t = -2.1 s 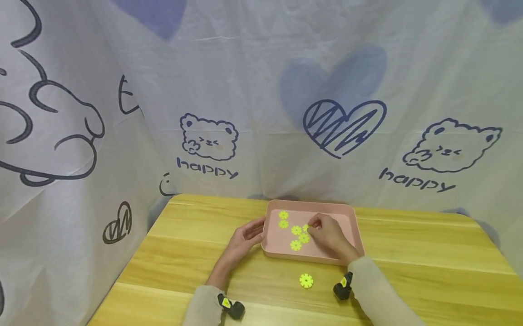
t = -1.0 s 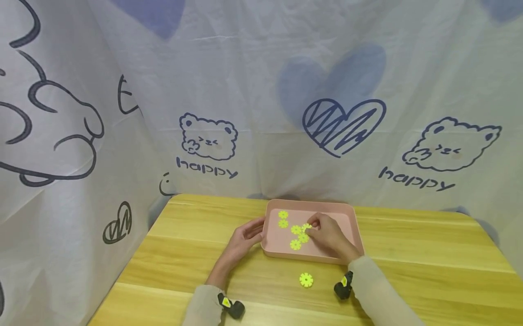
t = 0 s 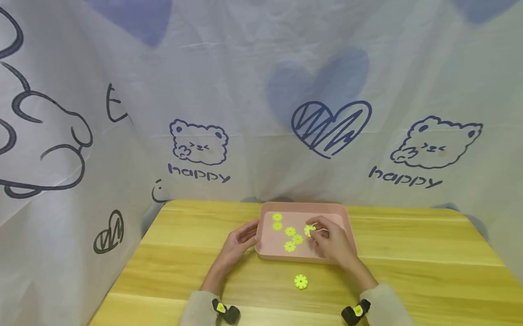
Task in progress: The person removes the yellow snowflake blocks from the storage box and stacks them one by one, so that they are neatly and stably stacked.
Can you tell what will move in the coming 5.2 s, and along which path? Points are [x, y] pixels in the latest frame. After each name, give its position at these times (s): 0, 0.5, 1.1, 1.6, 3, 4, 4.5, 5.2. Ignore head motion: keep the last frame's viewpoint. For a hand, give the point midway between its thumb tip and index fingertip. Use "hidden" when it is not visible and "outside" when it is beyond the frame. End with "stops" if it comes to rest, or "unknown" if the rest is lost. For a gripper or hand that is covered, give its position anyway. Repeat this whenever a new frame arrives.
yellow snowflake block: [310, 230] [313, 239] [314, 253] [309, 265] [301, 279] stops
right hand: [305, 224] [307, 236] [307, 248] [303, 259] [296, 275] [296, 276] unknown

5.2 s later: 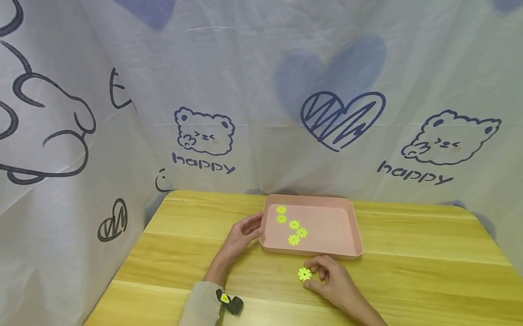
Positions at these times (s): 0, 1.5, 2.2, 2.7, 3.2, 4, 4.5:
yellow snowflake block: [302, 233] [301, 232] [308, 227] [313, 233] [317, 247] [312, 265] [310, 271]
right hand: [300, 270] [298, 228] [305, 221] [309, 227] [312, 243] [307, 262] [305, 265]

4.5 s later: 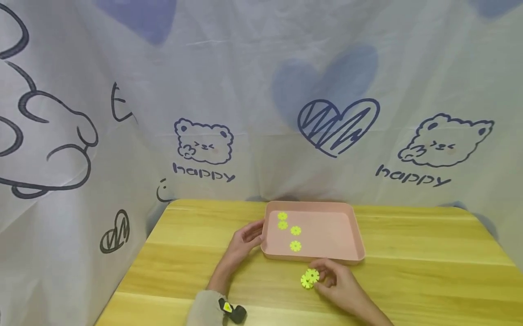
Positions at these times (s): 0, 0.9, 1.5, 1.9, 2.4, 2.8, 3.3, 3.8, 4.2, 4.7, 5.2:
right hand: [307, 270] [303, 274] [302, 274] [301, 275] [302, 276] [302, 276] [304, 272] [306, 241] [298, 233] [292, 240] [294, 238]

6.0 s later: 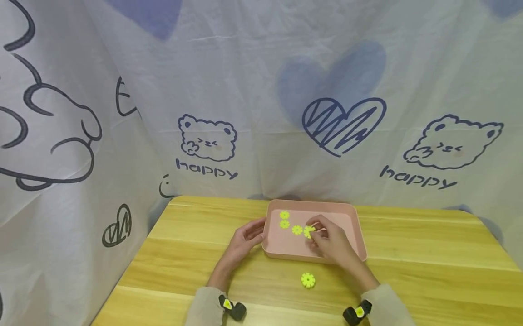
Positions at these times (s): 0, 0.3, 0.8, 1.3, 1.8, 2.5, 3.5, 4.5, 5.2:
yellow snowflake block: [310, 232] [312, 238] [319, 261] [319, 264] [319, 269] [314, 274] [309, 279] stops
right hand: [305, 226] [308, 232] [314, 253] [314, 255] [311, 263] [308, 269] [303, 274] stops

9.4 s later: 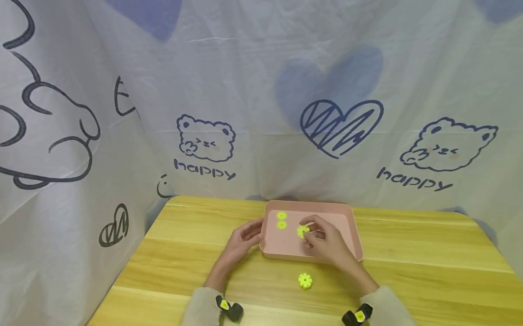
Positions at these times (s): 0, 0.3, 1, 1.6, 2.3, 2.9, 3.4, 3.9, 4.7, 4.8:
yellow snowflake block: [303, 232] [307, 240] [314, 259] [314, 272] [311, 277] [307, 278] stops
right hand: [299, 226] [302, 231] [308, 251] [307, 267] [304, 271] [301, 272] stops

